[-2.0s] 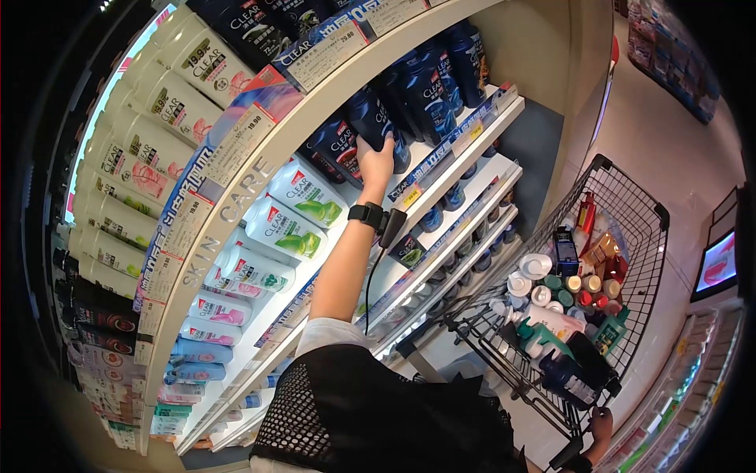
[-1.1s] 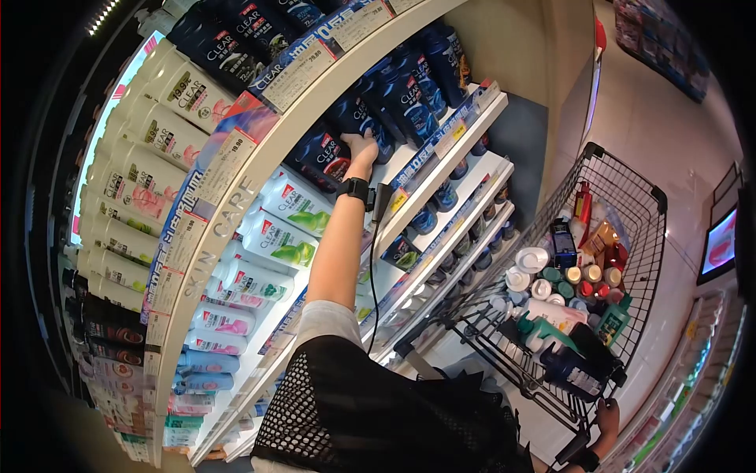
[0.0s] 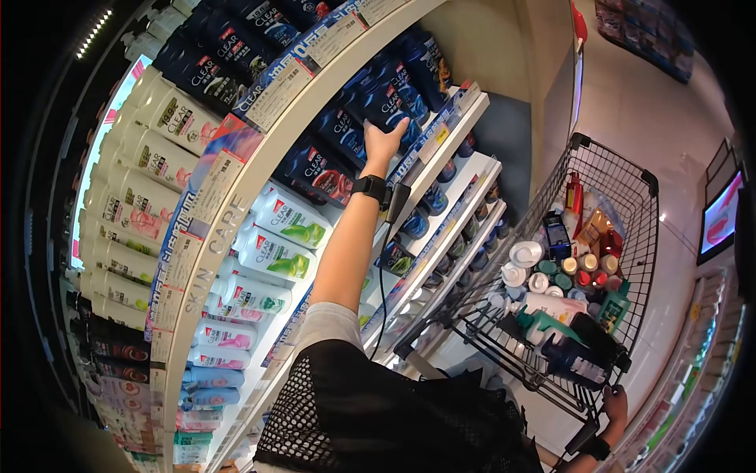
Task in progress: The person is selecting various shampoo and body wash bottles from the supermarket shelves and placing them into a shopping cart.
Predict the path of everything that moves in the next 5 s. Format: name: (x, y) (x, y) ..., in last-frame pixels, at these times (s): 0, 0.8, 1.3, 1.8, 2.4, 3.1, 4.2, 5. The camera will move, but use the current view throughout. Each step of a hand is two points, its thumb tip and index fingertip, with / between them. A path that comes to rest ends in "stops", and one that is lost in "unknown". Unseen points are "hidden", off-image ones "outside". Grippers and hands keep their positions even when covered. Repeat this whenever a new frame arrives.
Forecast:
blue CLEAR shampoo bottle with blue graphic: (347, 135) (355, 141) (389, 165) stops
blue CLEAR shampoo bottle with blue graphic: (389, 110) (376, 112) (383, 121) (368, 100) (385, 119) (402, 131) stops
blue CLEAR shampoo bottle with blue graphic: (406, 88) (406, 88) (406, 88) (413, 92) (396, 86) (413, 92) (440, 126) (440, 126)
left hand: (406, 117)/(372, 113) (371, 148)/(340, 156) (401, 92)/(371, 70) (423, 71)/(391, 65) (390, 102)/(362, 109) (420, 72)/(390, 62) (503, 307)/(512, 294) (523, 332)/(517, 329)
right hand: (607, 385)/(609, 389) (607, 386)/(609, 390) (607, 385)/(609, 388) (607, 386)/(608, 389) (606, 387)/(609, 390) (608, 387)/(610, 390) (620, 370)/(632, 366) (592, 371)/(600, 360)

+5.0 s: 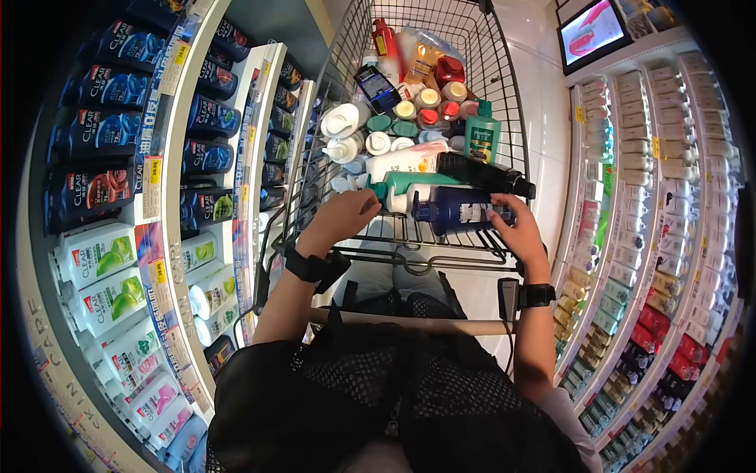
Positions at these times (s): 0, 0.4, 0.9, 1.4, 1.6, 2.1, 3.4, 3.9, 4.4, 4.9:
navy CLEAR pump bottle with pomegranate label: (462, 210) (460, 219) (467, 196) (448, 178) (444, 184) (442, 182) (427, 174) (431, 175) (441, 207) (424, 197)
left hand: (378, 205)/(370, 204) (382, 221)/(378, 216) (416, 250)/(407, 192) (442, 228)/(429, 178) (408, 203)/(421, 183) (406, 205)/(413, 169) (403, 193)/(408, 160) (412, 206)/(396, 153) (415, 226)/(427, 191) (415, 228)/(427, 206)
right hand: (492, 211)/(496, 194) (469, 244)/(454, 192) (453, 251)/(441, 176) (481, 174)/(451, 155) (477, 178)/(450, 164) (494, 177)/(446, 164) (467, 173)/(431, 168) (476, 178)/(438, 167) (486, 213)/(428, 174) (455, 196)/(445, 162)

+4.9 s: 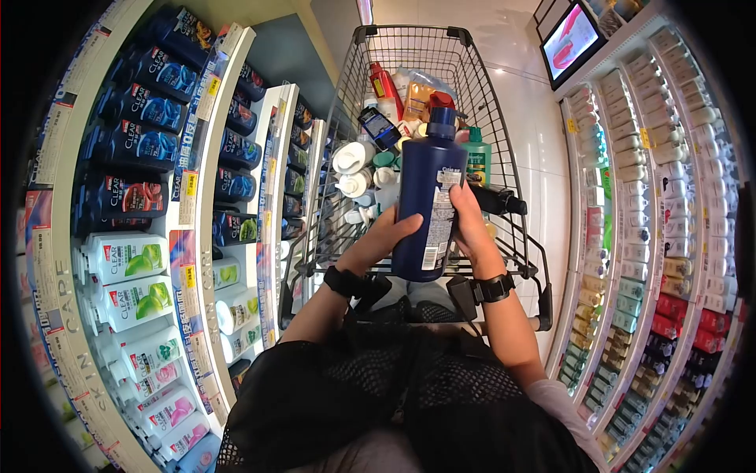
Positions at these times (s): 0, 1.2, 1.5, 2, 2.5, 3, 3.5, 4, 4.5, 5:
navy CLEAR pump bottle with pomegranate label: (429, 203) (423, 193) (423, 193) (423, 191) (437, 185) (460, 189) (438, 194) (425, 199) (404, 204) (349, 166)
left hand: (420, 212)/(429, 201) (393, 176)/(421, 184) (397, 177)/(422, 184) (396, 178)/(419, 178) (406, 183)/(415, 165) (438, 221)/(440, 201) (445, 233)/(424, 185) (416, 204)/(398, 176) (415, 231)/(405, 171) (379, 191)/(350, 132)
right hand: (449, 183)/(439, 163) (452, 170)/(430, 169) (452, 168)/(427, 171) (451, 168)/(432, 161) (420, 187)/(440, 168) (482, 177)/(453, 163) (452, 171)/(432, 173) (429, 196)/(434, 177) (416, 239)/(414, 189) (422, 205)/(433, 151)

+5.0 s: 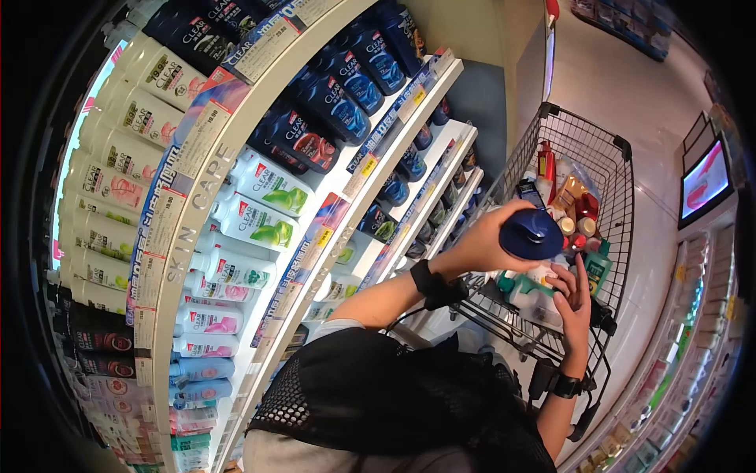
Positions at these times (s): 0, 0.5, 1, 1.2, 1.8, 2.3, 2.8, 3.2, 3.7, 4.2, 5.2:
navy CLEAR pump bottle with pomegranate label: (529, 236) (469, 123) (455, 102) (450, 100) (449, 114) stops
left hand: (535, 265)/(535, 209) (483, 132)/(464, 106) (471, 106)/(452, 94) (466, 101)/(449, 91) (457, 112)/(428, 102) (458, 115)/(438, 121) (514, 155)/(517, 152) (538, 258)/(535, 252) (514, 275)/(512, 268) (530, 282)/(532, 270) (400, 335)/(408, 319)
right hand: (555, 291)/(579, 252) (558, 283)/(559, 266) (552, 283)/(554, 268) (547, 278)/(549, 265) (543, 262)/(546, 250) (540, 260)/(541, 249) (552, 267)/(554, 260) (560, 286)/(563, 282) (535, 316)/(548, 294) (538, 327)/(539, 299) (542, 316)/(534, 284)

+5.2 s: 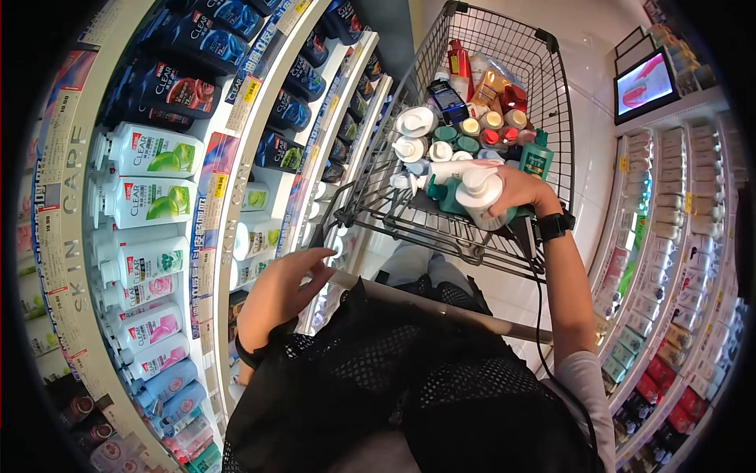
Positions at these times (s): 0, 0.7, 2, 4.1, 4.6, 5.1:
white CLEAR pump bottle with lime label: (483, 196) (532, 163) (500, 183) stops
left hand: (328, 272)/(332, 250) (529, 229)/(524, 173) (485, 161)/(497, 170) stops
right hand: (492, 212)/(474, 178) (555, 178)/(533, 138) (542, 158)/(513, 147) stops

